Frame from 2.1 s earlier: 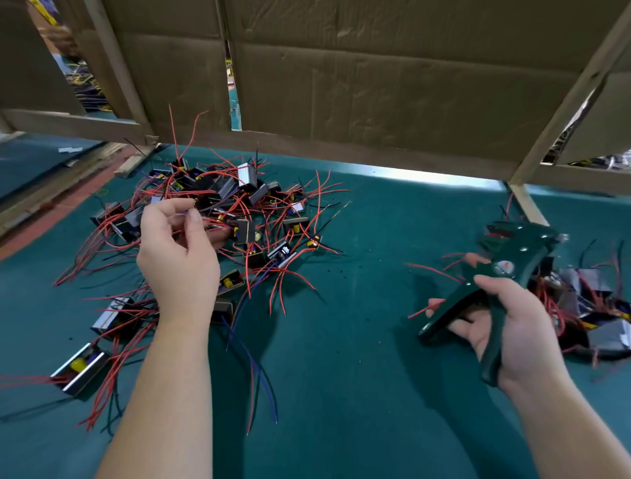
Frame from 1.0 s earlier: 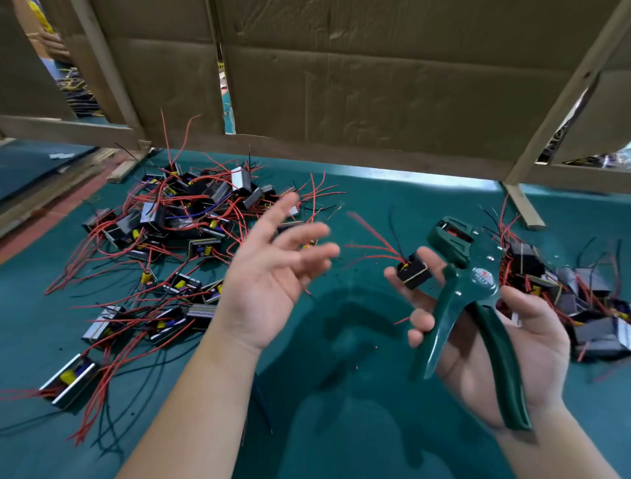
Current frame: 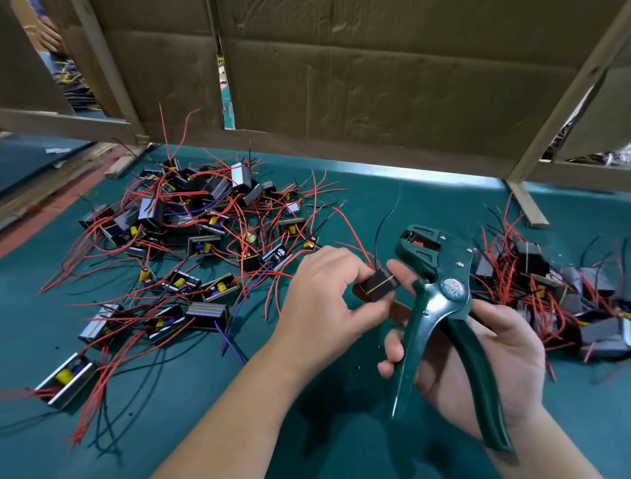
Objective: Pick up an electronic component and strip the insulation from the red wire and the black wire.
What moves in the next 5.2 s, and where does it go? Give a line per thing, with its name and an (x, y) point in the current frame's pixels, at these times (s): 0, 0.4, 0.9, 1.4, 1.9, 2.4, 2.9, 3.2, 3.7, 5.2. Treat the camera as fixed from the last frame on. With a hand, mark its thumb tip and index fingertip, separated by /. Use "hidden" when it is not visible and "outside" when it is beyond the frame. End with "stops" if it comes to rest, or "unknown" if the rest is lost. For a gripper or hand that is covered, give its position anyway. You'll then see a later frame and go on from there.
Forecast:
green wire stripper: (447, 298) (426, 307) (427, 310) (433, 323) (430, 323) (446, 296) (443, 286) (452, 284) (410, 307) (418, 309)
small black and silver component with red and black wires: (379, 285) (359, 297) (340, 293) (341, 303) (336, 308) (321, 305) (328, 305) (325, 326) (319, 308) hidden
left hand: (388, 287)/(371, 291) (351, 241)/(368, 242) (355, 250)/(362, 250) (364, 260)/(370, 260) (360, 264)/(370, 268) (325, 237)/(337, 228) (331, 246)/(335, 235) (342, 262)/(360, 237) (350, 261)/(353, 269) (339, 273)/(346, 266)
right hand: (452, 288)/(377, 266) (442, 319)/(358, 284) (430, 330)/(357, 312) (412, 330)/(380, 347) (416, 328)/(381, 349) (434, 293)/(385, 297) (466, 276)/(407, 272) (469, 272)/(400, 281) (435, 296)/(361, 323) (392, 303)/(388, 344)

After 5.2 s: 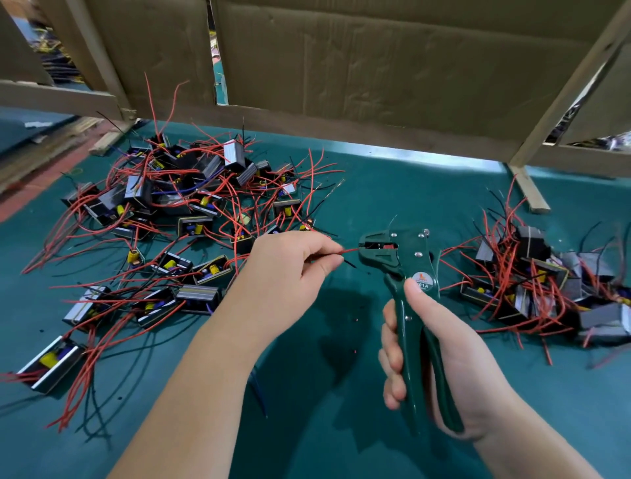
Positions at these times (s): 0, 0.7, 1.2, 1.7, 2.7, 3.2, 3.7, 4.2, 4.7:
green wire stripper: (418, 292) (416, 293) (411, 298) (421, 291) (441, 276) (499, 256) (383, 315) (530, 253) (504, 259)
small black and silver component with red and black wires: hidden hidden hidden hidden (340, 328) (319, 322) (364, 298) (413, 273) (464, 246)
left hand: (336, 256)/(344, 249) (335, 240)/(343, 244) (339, 246)/(344, 250) (342, 246)/(345, 251) (376, 268)/(375, 284) (347, 259)/(345, 267) (331, 242)/(336, 237) (227, 188)/(235, 188) (195, 219)/(186, 218)
right hand: (391, 286)/(386, 328) (420, 327)/(370, 319) (407, 332)/(366, 326) (393, 296)/(385, 330) (432, 308)/(368, 254) (512, 279)/(432, 242) (390, 369)/(337, 320) (478, 279)/(479, 251) (467, 287)/(461, 267)

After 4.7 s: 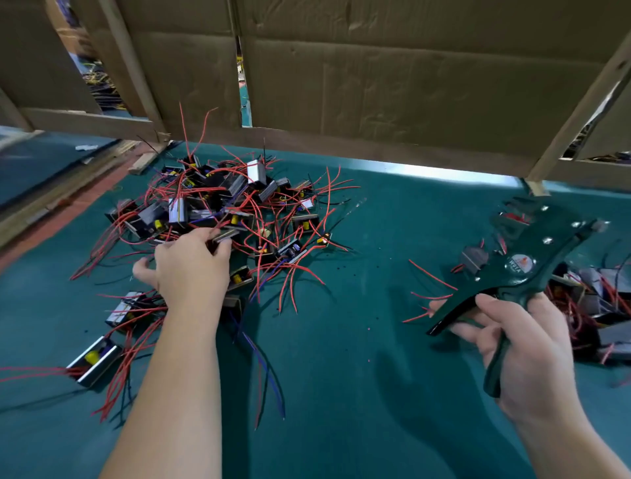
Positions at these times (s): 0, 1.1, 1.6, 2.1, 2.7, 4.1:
green wire stripper: (514, 274) (458, 282) (466, 279) (464, 276) (494, 273) (430, 301)
small black and silver component with red and black wires: (223, 238) (317, 222) (355, 263) (385, 299) hidden hidden
left hand: (221, 233)/(213, 231) (321, 224)/(316, 206) (358, 253)/(340, 254) (358, 275)/(359, 273) (408, 312)/(413, 319) (358, 248)/(365, 244)
right hand: (478, 300)/(471, 281) (468, 318)/(391, 286) (478, 317)/(391, 269) (483, 312)/(396, 268) (514, 289)/(430, 249) (433, 340)/(384, 326)

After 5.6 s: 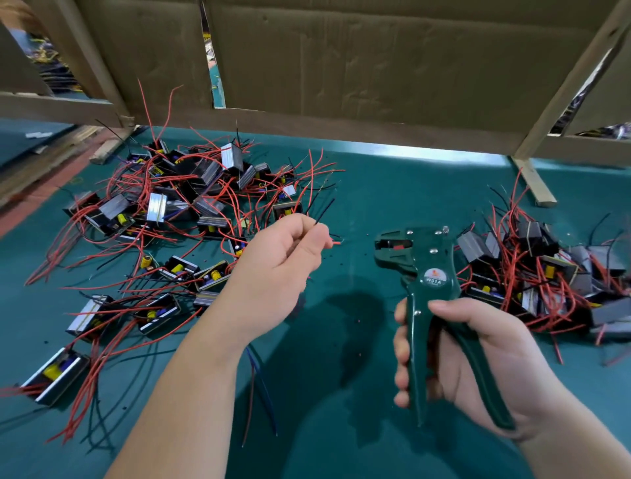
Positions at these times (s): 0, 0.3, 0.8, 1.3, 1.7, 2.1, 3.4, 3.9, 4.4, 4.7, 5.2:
green wire stripper: (431, 287) (417, 293) (422, 293) (422, 299) (430, 295) (473, 268) (407, 304) (367, 318) (547, 257) (569, 247) (547, 252)
small black and silver component with red and black wires: (295, 308) (311, 285) (319, 288) hidden hidden hidden (364, 345) (412, 323) (463, 298) (495, 283) (495, 283)
left hand: (323, 227)/(329, 251) (320, 229)/(334, 218) (347, 237)/(351, 227) (350, 236)/(358, 234) (344, 229)/(352, 226) (327, 233)/(340, 253) (276, 208)/(295, 227) (268, 211)/(283, 220) (167, 224)/(147, 183) (172, 239)/(146, 211) (192, 236)/(172, 236)
right hand: (446, 329)/(393, 323) (433, 335)/(376, 328) (431, 331)/(372, 318) (415, 343)/(374, 330) (417, 318)/(384, 334) (464, 288)/(417, 279) (407, 383)/(355, 334) (360, 404)/(316, 368) (479, 287)/(473, 250) (513, 270)/(512, 237) (502, 281)/(496, 246)

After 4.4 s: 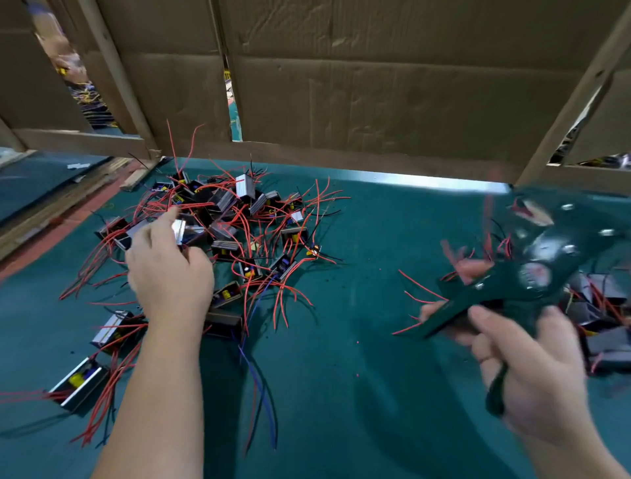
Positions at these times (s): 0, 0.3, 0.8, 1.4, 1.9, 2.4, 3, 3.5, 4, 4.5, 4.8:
green wire stripper: (527, 284) (550, 275) (529, 280) (471, 287) (465, 288) (436, 293) (447, 295) (433, 302) (439, 297) (431, 294) (420, 299)
small black and silver component with red and black wires: (452, 323) (482, 310) stops
small black and silver component with red and black wires: hidden hidden (203, 250) (244, 210) (337, 258) (372, 319) (370, 315) (311, 289) (335, 349) hidden hidden
left hand: (184, 247)/(169, 211) (188, 260)/(167, 235) (207, 258)/(189, 257) (237, 229)/(218, 214) (317, 261)/(336, 237) (350, 288)/(357, 228) (367, 283)/(384, 300) (317, 242)/(317, 236) (377, 311)/(364, 320) (360, 268)/(362, 282) (353, 262)/(370, 245)
right hand: (466, 311)/(461, 277) (500, 296)/(498, 265) (490, 306)/(481, 273) (459, 310)/(422, 286) (442, 294)/(389, 297) (414, 326)/(379, 289) (414, 308)/(364, 285) (414, 320)/(364, 288) (399, 334)/(359, 303) (435, 332)/(366, 301) (426, 338)/(365, 309)

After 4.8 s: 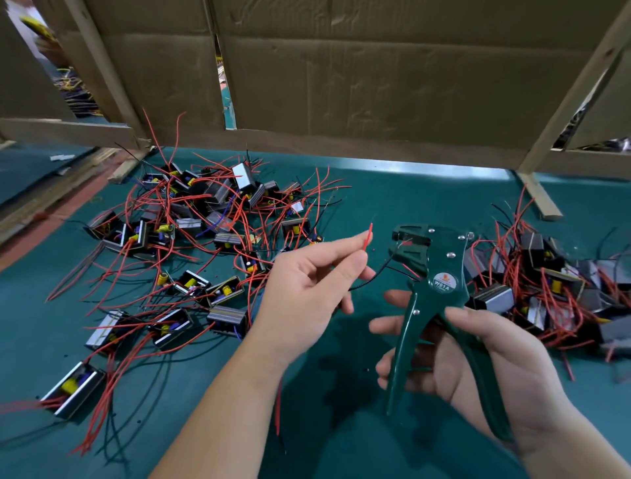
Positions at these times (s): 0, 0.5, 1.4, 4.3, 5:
green wire stripper: (439, 292) (428, 315) (416, 329) hidden (468, 293)
left hand: (363, 253)/(381, 236) (353, 263)/(359, 266) (341, 285)/(344, 290) unknown
right hand: (451, 334)/(376, 303) (448, 345)/(368, 341) (413, 347)/(377, 371) unknown

